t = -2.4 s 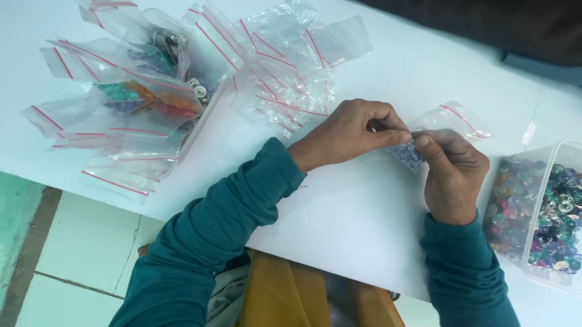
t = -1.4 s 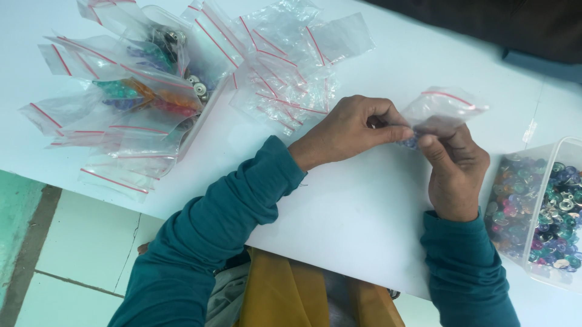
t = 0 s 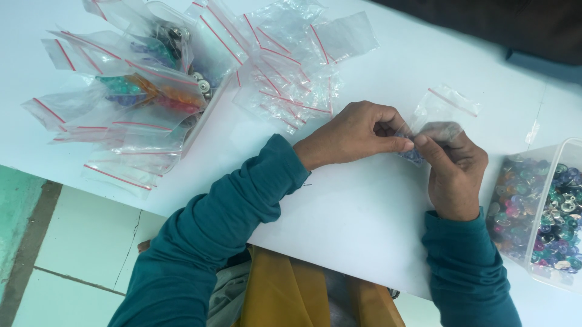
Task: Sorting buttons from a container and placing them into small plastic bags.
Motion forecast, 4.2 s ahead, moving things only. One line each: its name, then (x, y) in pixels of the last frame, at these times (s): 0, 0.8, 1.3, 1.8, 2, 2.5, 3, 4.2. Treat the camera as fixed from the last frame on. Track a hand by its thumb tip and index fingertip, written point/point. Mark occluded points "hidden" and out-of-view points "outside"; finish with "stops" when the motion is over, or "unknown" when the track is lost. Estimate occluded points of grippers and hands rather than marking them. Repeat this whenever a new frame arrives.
small zip bag of purple buttons: (435, 125) (429, 113) (429, 126) (432, 127) (432, 131) (425, 130) (430, 130) (432, 133)
left hand: (411, 147)/(408, 142) (407, 127)/(397, 131) (415, 136)/(410, 136) (416, 140)/(415, 136) (417, 142)/(414, 140) (420, 133)/(414, 132) (423, 138)/(415, 137) (425, 139)/(421, 137)
right hand: (420, 137)/(422, 140) (428, 133)/(427, 140) (424, 138)/(428, 138) (433, 134)/(432, 132) (421, 133)/(423, 132) (433, 132)/(430, 138) (450, 129)/(441, 137) (439, 134)/(444, 134)

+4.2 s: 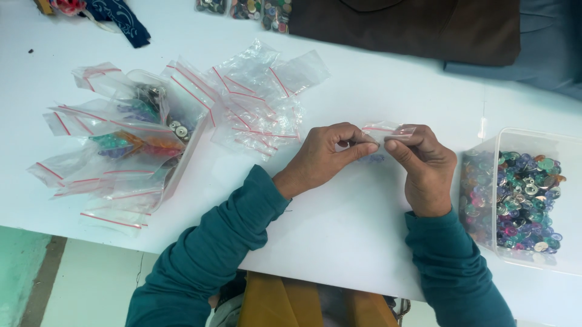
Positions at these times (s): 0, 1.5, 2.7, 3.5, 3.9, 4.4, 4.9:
left hand: (373, 147)/(372, 146) (374, 144)/(373, 137) (365, 129)/(363, 126) (365, 131)/(364, 128) (368, 138)/(368, 135) (371, 145)/(367, 143) (364, 139)/(361, 135)
right hand: (387, 141)/(392, 140) (389, 140)/(390, 140) (398, 133)/(401, 131) (404, 135)/(402, 133) (357, 158)/(363, 154) (352, 159)/(355, 155) (358, 155)/(362, 155)

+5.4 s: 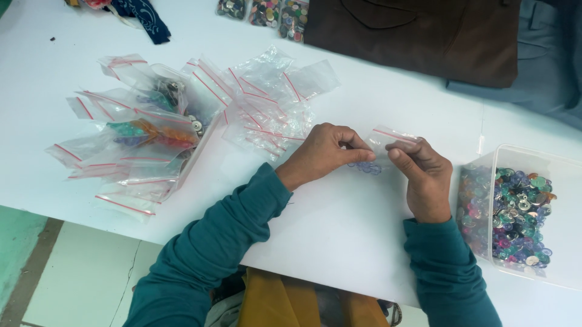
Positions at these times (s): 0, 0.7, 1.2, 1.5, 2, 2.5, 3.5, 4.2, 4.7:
small zip bag of purple buttons: (382, 150) (380, 157) (381, 162) (377, 162) (379, 158) (319, 144) hidden hidden hidden
left hand: (376, 159)/(371, 155) (380, 162)/(376, 156) (380, 152)/(378, 149) (379, 151)/(376, 152) (369, 138)/(374, 130) (197, 186)/(168, 157) (247, 197)/(242, 165) (502, 187)/(499, 200) (498, 186)/(490, 189)
right hand: (388, 148)/(388, 147) (389, 151)/(389, 147) (402, 148)/(398, 148) (395, 155)/(396, 156) (379, 152)/(380, 148) (330, 137)/(327, 139) (326, 78)/(325, 61) (563, 212)/(552, 198) (533, 210)/(530, 183)

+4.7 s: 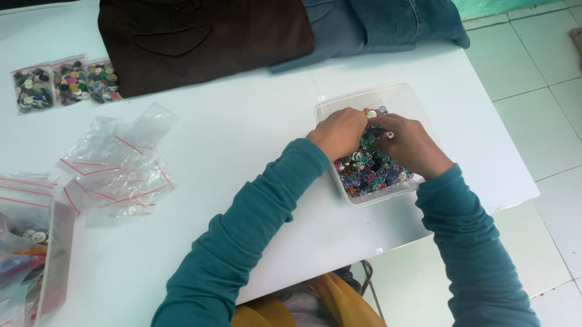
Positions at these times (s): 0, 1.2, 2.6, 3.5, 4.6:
left hand: (354, 133)/(349, 139) (351, 156)/(355, 165) (251, 165)/(248, 149) (342, 156)/(351, 152) (360, 180)/(362, 167)
right hand: (377, 142)/(366, 121) (376, 169)/(368, 158) (260, 166)/(251, 153) (401, 158)/(372, 125) (377, 157)/(371, 152)

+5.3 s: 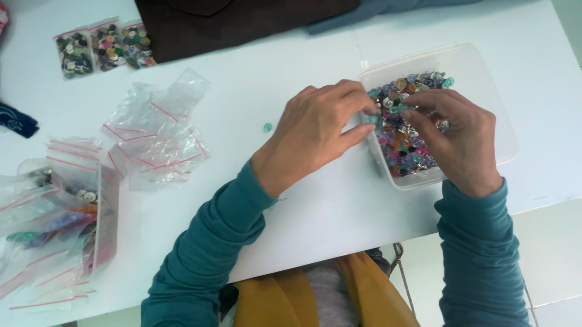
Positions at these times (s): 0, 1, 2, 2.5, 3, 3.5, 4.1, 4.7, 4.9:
translucent teal button: (371, 119) (269, 147) stops
translucent teal button: (402, 108) (286, 143) hidden hidden hidden (285, 147) stops
translucent teal button: hidden hidden hidden hidden hidden (314, 168) (289, 163) hidden hidden
left hand: (370, 127)/(368, 111) (263, 154)/(259, 143) (380, 91)/(381, 101) (380, 96)/(378, 101) (391, 124)/(400, 129) (285, 161)/(274, 155) (266, 174)/(261, 164) (380, 126)/(393, 108) (391, 97)/(384, 111)
right hand: (405, 113)/(408, 101) (285, 146)/(281, 140) (414, 103)/(407, 95) (397, 120)/(400, 113) (437, 143)/(421, 136) (310, 178)/(304, 162) (288, 168)/(283, 159) (445, 96)/(429, 81) (457, 102)/(436, 76)

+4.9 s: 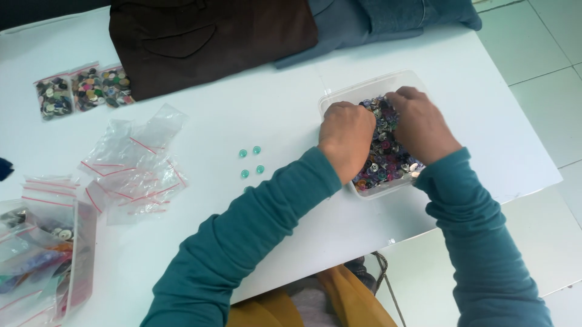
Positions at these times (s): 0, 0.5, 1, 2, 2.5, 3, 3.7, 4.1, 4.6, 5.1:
translucent teal button: hidden hidden hidden hidden hidden hidden hidden (303, 175) (242, 211) (241, 205)
translucent teal button: hidden hidden hidden hidden hidden hidden hidden (319, 171) (260, 204) (258, 201)
left hand: (350, 118)/(345, 129) (347, 127)/(346, 132) (364, 140)/(379, 109) (357, 153)/(395, 114) (359, 161)/(395, 118) (363, 154)/(392, 123) (370, 156)/(392, 128) (297, 173)/(308, 141) (236, 212)/(238, 196) (237, 208)/(242, 194)
right hand: (408, 118)/(388, 98) (416, 128)/(401, 109) (407, 135)/(390, 119) (400, 154)/(380, 140) (381, 161)/(376, 147) (388, 160)/(380, 146) (384, 165)/(376, 152) (323, 175)/(318, 164) (263, 209)/(253, 198) (260, 207)/(250, 193)

